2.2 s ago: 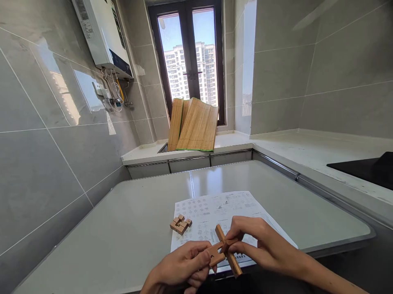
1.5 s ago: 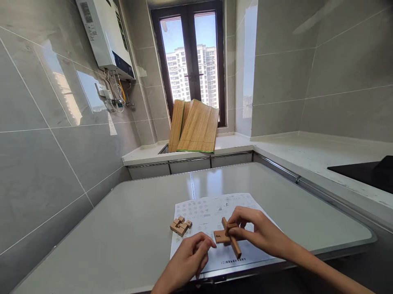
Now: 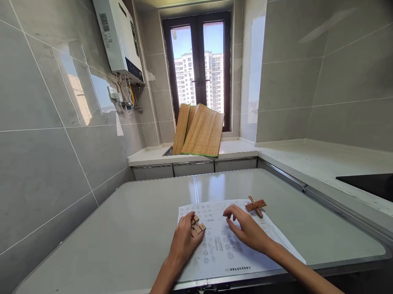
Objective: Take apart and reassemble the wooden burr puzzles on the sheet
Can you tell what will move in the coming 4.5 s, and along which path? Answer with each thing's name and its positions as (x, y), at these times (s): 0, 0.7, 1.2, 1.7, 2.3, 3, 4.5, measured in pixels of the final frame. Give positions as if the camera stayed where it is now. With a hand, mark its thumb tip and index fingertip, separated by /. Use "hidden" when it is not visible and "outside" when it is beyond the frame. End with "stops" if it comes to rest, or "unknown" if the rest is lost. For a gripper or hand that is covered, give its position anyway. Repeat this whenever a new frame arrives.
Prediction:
light wooden block burr puzzle: (197, 226) (213, 239) (209, 238) (211, 234) (212, 237) (211, 241) (205, 234)
light notched wooden bar: hidden (219, 237) (221, 231) (219, 229) (214, 234) (211, 240) (204, 231)
left hand: (202, 232)/(197, 214) (220, 252)/(211, 226) (215, 254)/(208, 226) (216, 246)/(208, 220) (217, 248)/(208, 226) (217, 256)/(210, 229) (212, 245)/(202, 224)
right hand: (229, 219)/(225, 220) (223, 250)/(218, 241) (226, 238)/(223, 234) (230, 233)/(223, 228) (221, 237)/(217, 235) (221, 240)/(213, 235) (219, 245)/(216, 243)

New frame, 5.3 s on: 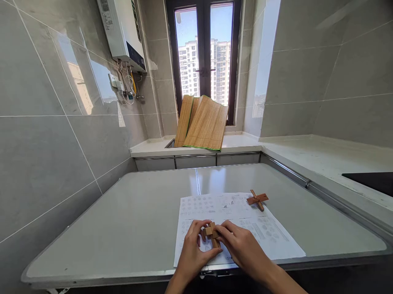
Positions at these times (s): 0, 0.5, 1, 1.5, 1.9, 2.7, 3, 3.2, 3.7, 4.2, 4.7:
light wooden block burr puzzle: (212, 234) (214, 235) (219, 231) (262, 212) stops
left hand: (220, 250)/(213, 224) (221, 252)/(214, 222) (219, 251)/(212, 217) (216, 245)/(219, 239) (214, 242)/(218, 244) (186, 236)/(187, 241) stops
right hand: (222, 235)/(211, 230) (222, 231)/(220, 234) (226, 225)/(227, 237) (267, 212)/(269, 218) (267, 217)/(275, 228) (244, 228)/(250, 236) (245, 226)/(252, 239) (249, 222)/(254, 240) stops

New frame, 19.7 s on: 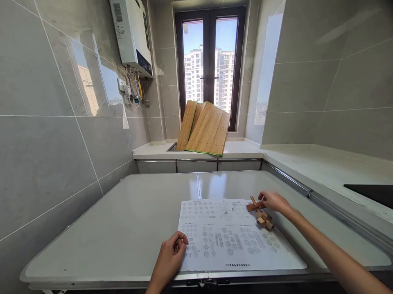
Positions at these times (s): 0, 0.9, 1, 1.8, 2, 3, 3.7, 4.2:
reddish-brown wooden cross puzzle: (256, 206) (215, 211) (208, 220) (207, 237) (208, 237) (214, 231) (213, 224) (218, 214)
reddish-brown slotted wooden piece: hidden hidden hidden hidden hidden (216, 228) (212, 221) (207, 231)
left hand: (185, 243)/(187, 247) (186, 241)/(187, 246) (186, 240)/(187, 243) (214, 258)/(208, 219) (218, 260)/(209, 219) (229, 260)/(215, 214) (224, 250)/(212, 209) (210, 228)/(211, 226)
right hand: (262, 202)/(260, 200) (219, 203)/(219, 207) (213, 211)/(213, 214) (216, 234)/(211, 233) (217, 233)/(213, 235) (223, 219)/(224, 240) (224, 214)/(227, 234) (227, 211)/(227, 227)

